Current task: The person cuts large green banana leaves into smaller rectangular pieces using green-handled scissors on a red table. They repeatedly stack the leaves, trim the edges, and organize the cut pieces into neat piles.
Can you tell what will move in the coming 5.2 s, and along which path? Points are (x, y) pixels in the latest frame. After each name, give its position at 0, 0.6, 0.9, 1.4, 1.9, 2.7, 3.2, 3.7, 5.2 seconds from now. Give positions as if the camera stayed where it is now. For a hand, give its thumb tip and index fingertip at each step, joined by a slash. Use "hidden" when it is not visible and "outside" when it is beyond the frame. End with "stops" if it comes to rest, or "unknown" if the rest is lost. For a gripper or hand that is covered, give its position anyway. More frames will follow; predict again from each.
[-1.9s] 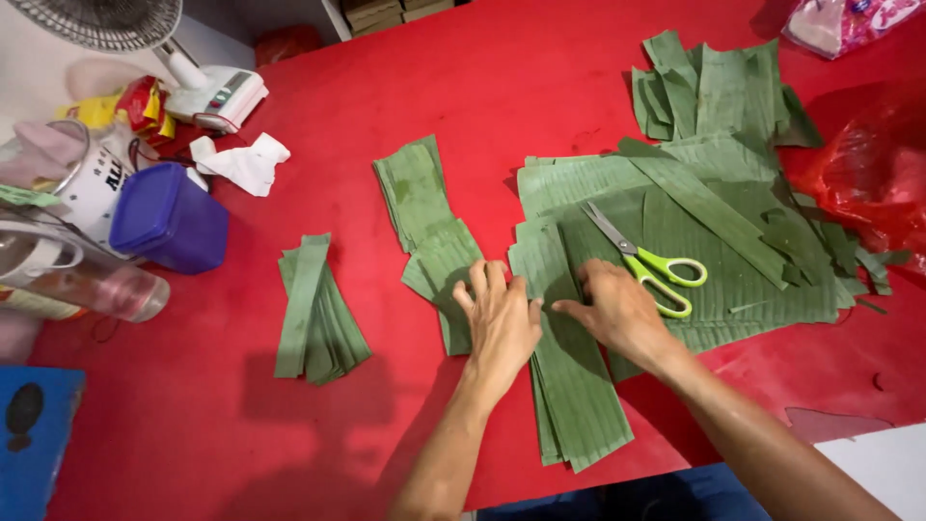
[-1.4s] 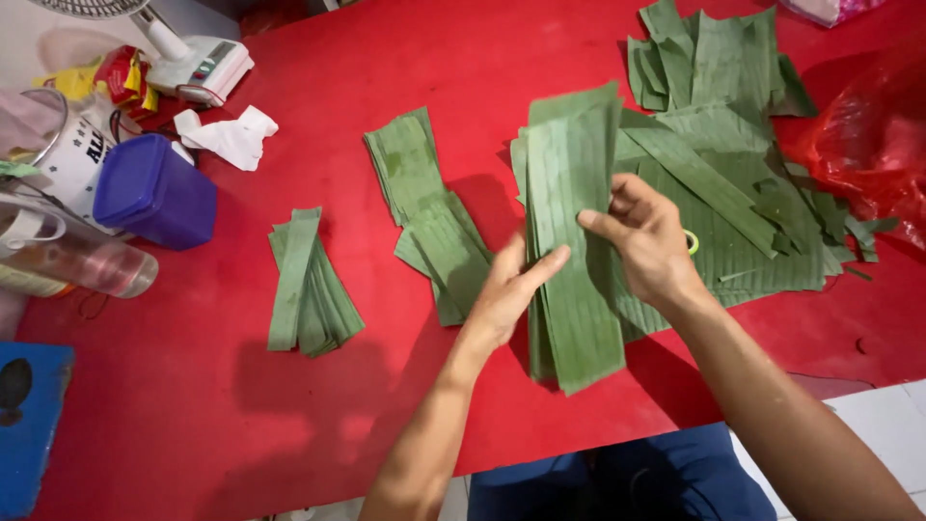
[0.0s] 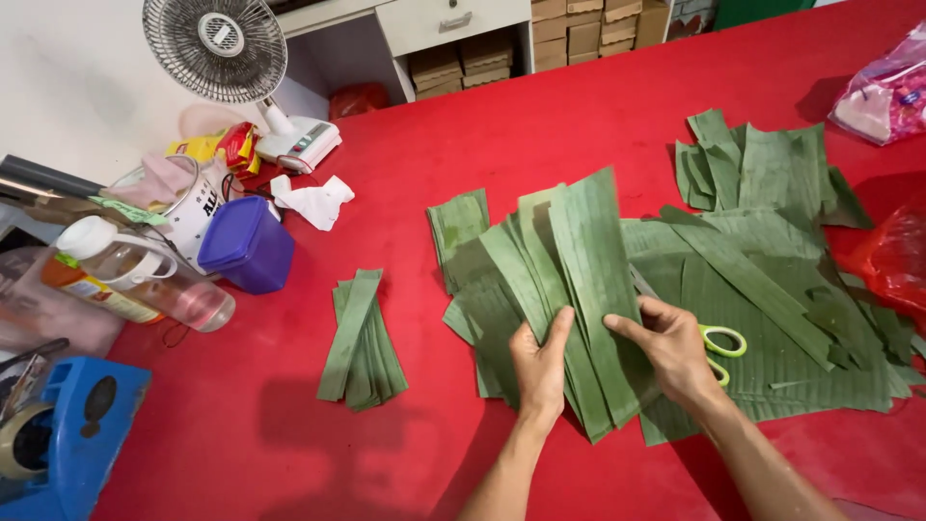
stack of long banana leaf strips: (579, 297) (585, 293) (585, 282) (584, 299) (590, 292) (614, 304) (598, 328) (599, 309) (617, 311)
left hand: (570, 306)/(567, 307) (566, 311)/(567, 304) (550, 320)/(550, 308) (573, 319)/(556, 295) (584, 324)/(573, 298) (567, 313)/(498, 285) (554, 319)/(567, 331) (579, 295)/(575, 278) (598, 320)/(595, 305)
right hand: (613, 325)/(619, 316) (622, 311)/(630, 306) (632, 302)/(637, 290) (668, 284)/(677, 264) (615, 313)/(615, 291) (639, 303)/(646, 277) (643, 306)/(634, 316) (631, 300)/(622, 282) (646, 307)/(647, 313)

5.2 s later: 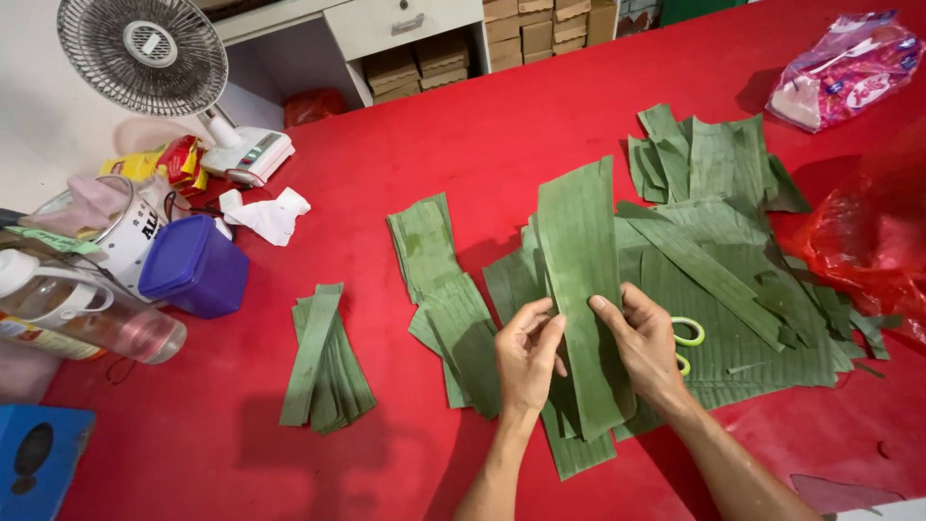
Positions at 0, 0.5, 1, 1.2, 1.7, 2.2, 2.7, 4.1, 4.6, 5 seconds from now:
stack of long banana leaf strips: (579, 307) (577, 309) (568, 331) (541, 323) (520, 334) (535, 339) (543, 285) (480, 288) (498, 286) (610, 310)
single wide banana leaf strip: hidden (579, 292) (600, 287) (694, 250) (739, 292) stops
left hand: (560, 318)/(556, 303) (565, 321)/(560, 306) (550, 318)/(544, 313) (512, 301)/(502, 304) (470, 297)/(471, 301) (500, 314)/(496, 313) (559, 308)/(528, 268) (547, 312)/(539, 286) (540, 312)/(564, 302) (545, 357)/(542, 325)
right hand: (606, 300)/(608, 307) (601, 301)/(607, 307) (615, 288)/(627, 318) (713, 249)/(751, 204) (582, 315)/(594, 269) (546, 284)/(557, 292) (566, 289)/(558, 283) (570, 385)/(603, 296) (575, 390)/(570, 328) (598, 346)/(544, 316)

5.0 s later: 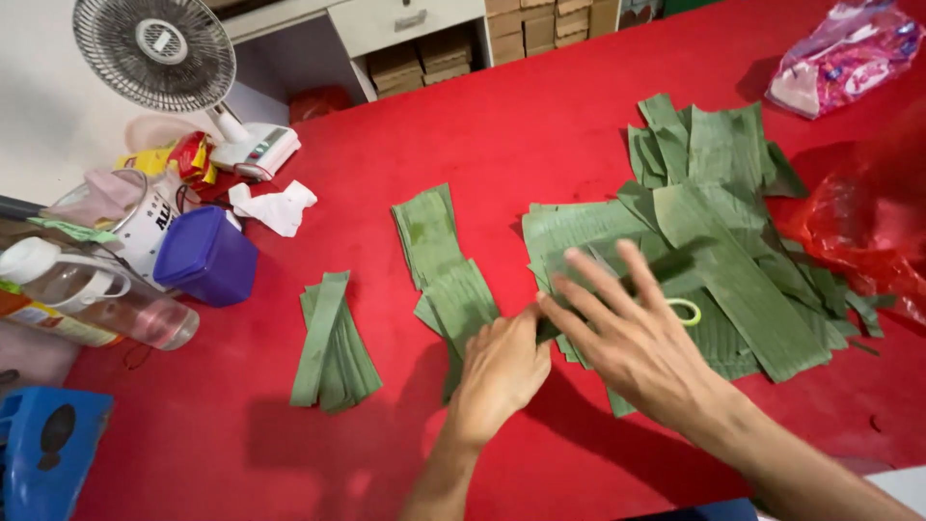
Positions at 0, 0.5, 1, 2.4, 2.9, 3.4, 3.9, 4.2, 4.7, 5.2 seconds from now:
green-handled scissors: (663, 304) (663, 304) (663, 304) (650, 295) (747, 327) (754, 366) (761, 371) (770, 367) (803, 357) (810, 401)
stack of long banana leaf strips: (608, 294) (509, 304) (553, 316) (501, 308) (503, 287) (553, 273) (531, 281) (531, 288) (554, 280) (594, 278)
left hand: (545, 340)/(542, 311) (550, 314)/(526, 263) (561, 329)/(569, 304) (544, 297)/(554, 287) (540, 265)/(537, 292) (590, 248)/(609, 234) (575, 257)/(591, 255) (563, 280)/(578, 272) (595, 256)/(585, 265) (628, 253)/(603, 262)
right hand: (595, 327)/(543, 298) (536, 338)/(534, 339) (546, 355)/(536, 342) (661, 338)/(649, 303) (749, 374)/(724, 335) (750, 402)/(759, 362) (758, 416)/(794, 382) (780, 406)/(771, 365) (864, 391)/(780, 363) (835, 478)/(767, 435)

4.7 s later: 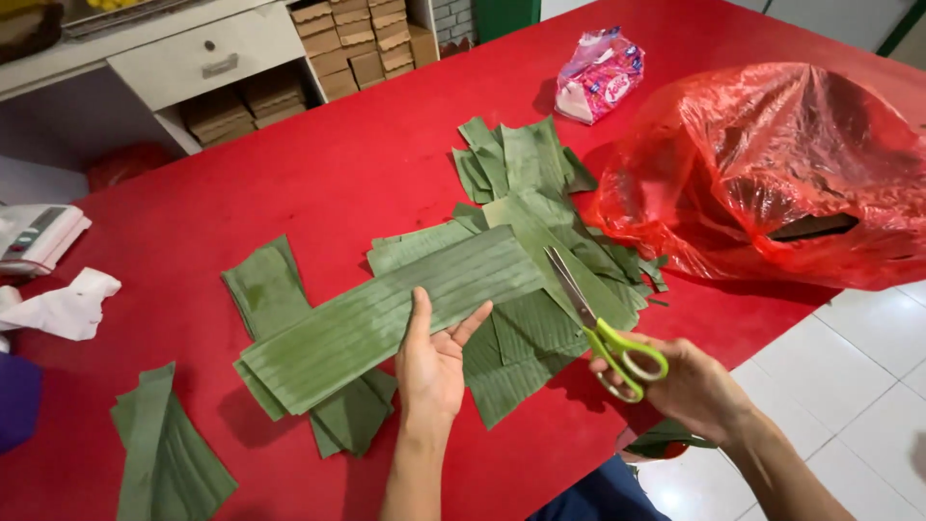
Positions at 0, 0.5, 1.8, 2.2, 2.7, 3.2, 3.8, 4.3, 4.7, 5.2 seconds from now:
green-handled scissors: (600, 333) (607, 372) (668, 362) (658, 362) (645, 361) (623, 344) (574, 341) stops
stack of long banana leaf strips: (391, 318) (428, 306) (527, 325) (524, 327) (516, 328) (466, 336) (435, 363) (269, 442) outside outside
left hand: (416, 288)/(424, 294) (446, 278)/(439, 287) (560, 300)/(554, 310) (562, 303)/(561, 318) (550, 309)/(556, 306) (503, 324)/(487, 310) (452, 394)/(463, 360) (292, 444)/(328, 411) outside/(167, 482) outside/(139, 489)
right hand: (651, 346)/(596, 339) (641, 430)/(600, 406) (667, 399)/(651, 399) (645, 404)/(640, 399) (632, 393)/(623, 388) (612, 382)/(615, 362) (476, 390)/(454, 334) (436, 387)/(414, 381) (343, 378)/(368, 345) (343, 373)/(365, 362)

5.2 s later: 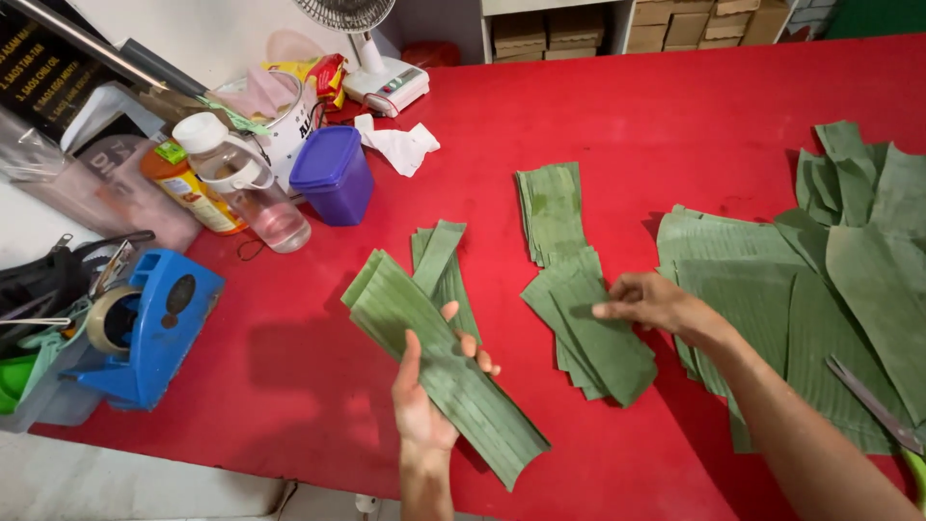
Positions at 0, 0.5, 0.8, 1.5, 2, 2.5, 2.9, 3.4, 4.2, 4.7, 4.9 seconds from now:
green-handled scissors: (904, 439) (904, 439) (904, 439) (904, 439) (904, 439) (904, 439) (904, 439) (904, 439) (922, 458) outside outside
stack of long banana leaf strips: (444, 366) (441, 362) (451, 362) (513, 370) (509, 372) (498, 363) (571, 353) (595, 313) (718, 353) (752, 387) (787, 395)
short rectangular banana leaf piece: hidden hidden hidden (580, 334) (580, 334) (566, 295) (621, 422) (677, 383) (776, 417) (783, 438) (817, 440)
left hand: (409, 334)/(456, 307) (413, 335)/(457, 311) (425, 333)/(467, 312) (499, 329)/(534, 328) (489, 329)/(527, 327) (475, 320)/(515, 316) (509, 301)/(563, 301) (638, 348)/(630, 289) (727, 354)/(748, 372) (766, 384)/(742, 395) (796, 391)/(785, 409)
right hand: (596, 312)/(615, 314) (550, 225)/(583, 229) (570, 208)/(607, 216) (541, 297)/(571, 278) (543, 314)/(553, 281) (546, 249)/(545, 211) (562, 352)/(565, 317) (641, 404)/(635, 325) outside outside outside

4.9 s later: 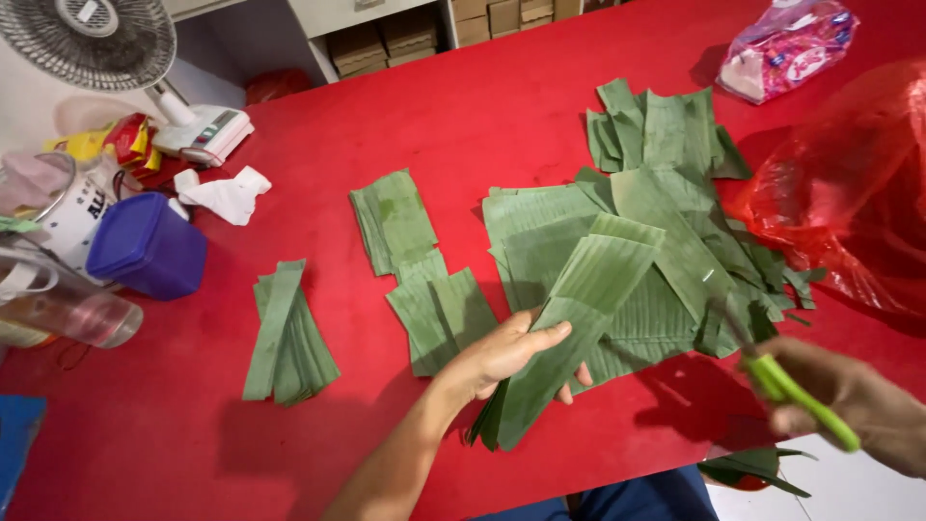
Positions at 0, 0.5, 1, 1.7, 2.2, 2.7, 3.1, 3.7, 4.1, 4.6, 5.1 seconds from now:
green-handled scissors: (764, 369) (703, 375) (711, 377) (723, 385) (725, 388) (719, 400) (808, 369) (862, 291) stops
stack of long banana leaf strips: (570, 330) (608, 345) (622, 346) (626, 348) (640, 363) (622, 391) (586, 418) (580, 350) (618, 312) (603, 310) (596, 313)
short rectangular banana leaf piece: (547, 370) (576, 380) (591, 374) (598, 372) (614, 386) (609, 405) (598, 409) (599, 341) (634, 306) (627, 300) (630, 294)
bunch of banana leaf offcuts: hidden hidden hidden hidden hidden (683, 331) (682, 328) (682, 328) (697, 343) outside hidden
left hand: (570, 326)/(576, 342) (613, 342)/(621, 354) (625, 340)/(636, 359) (641, 343)/(645, 376) (657, 363)/(647, 414) (655, 380)/(675, 409) (636, 396)/(631, 436) (590, 313)/(583, 311) (664, 269)/(629, 259) (628, 268)/(604, 273) (614, 271)/(594, 275)
right hand: (769, 428)/(742, 371) (704, 427)/(686, 385) (714, 432)/(727, 408) (723, 435)/(732, 419) (723, 438)/(740, 427) (718, 452)/(733, 443) (787, 412)/(780, 369) (689, 342)/(717, 276) (674, 366)/(695, 321) outside (885, 433)/(888, 436)

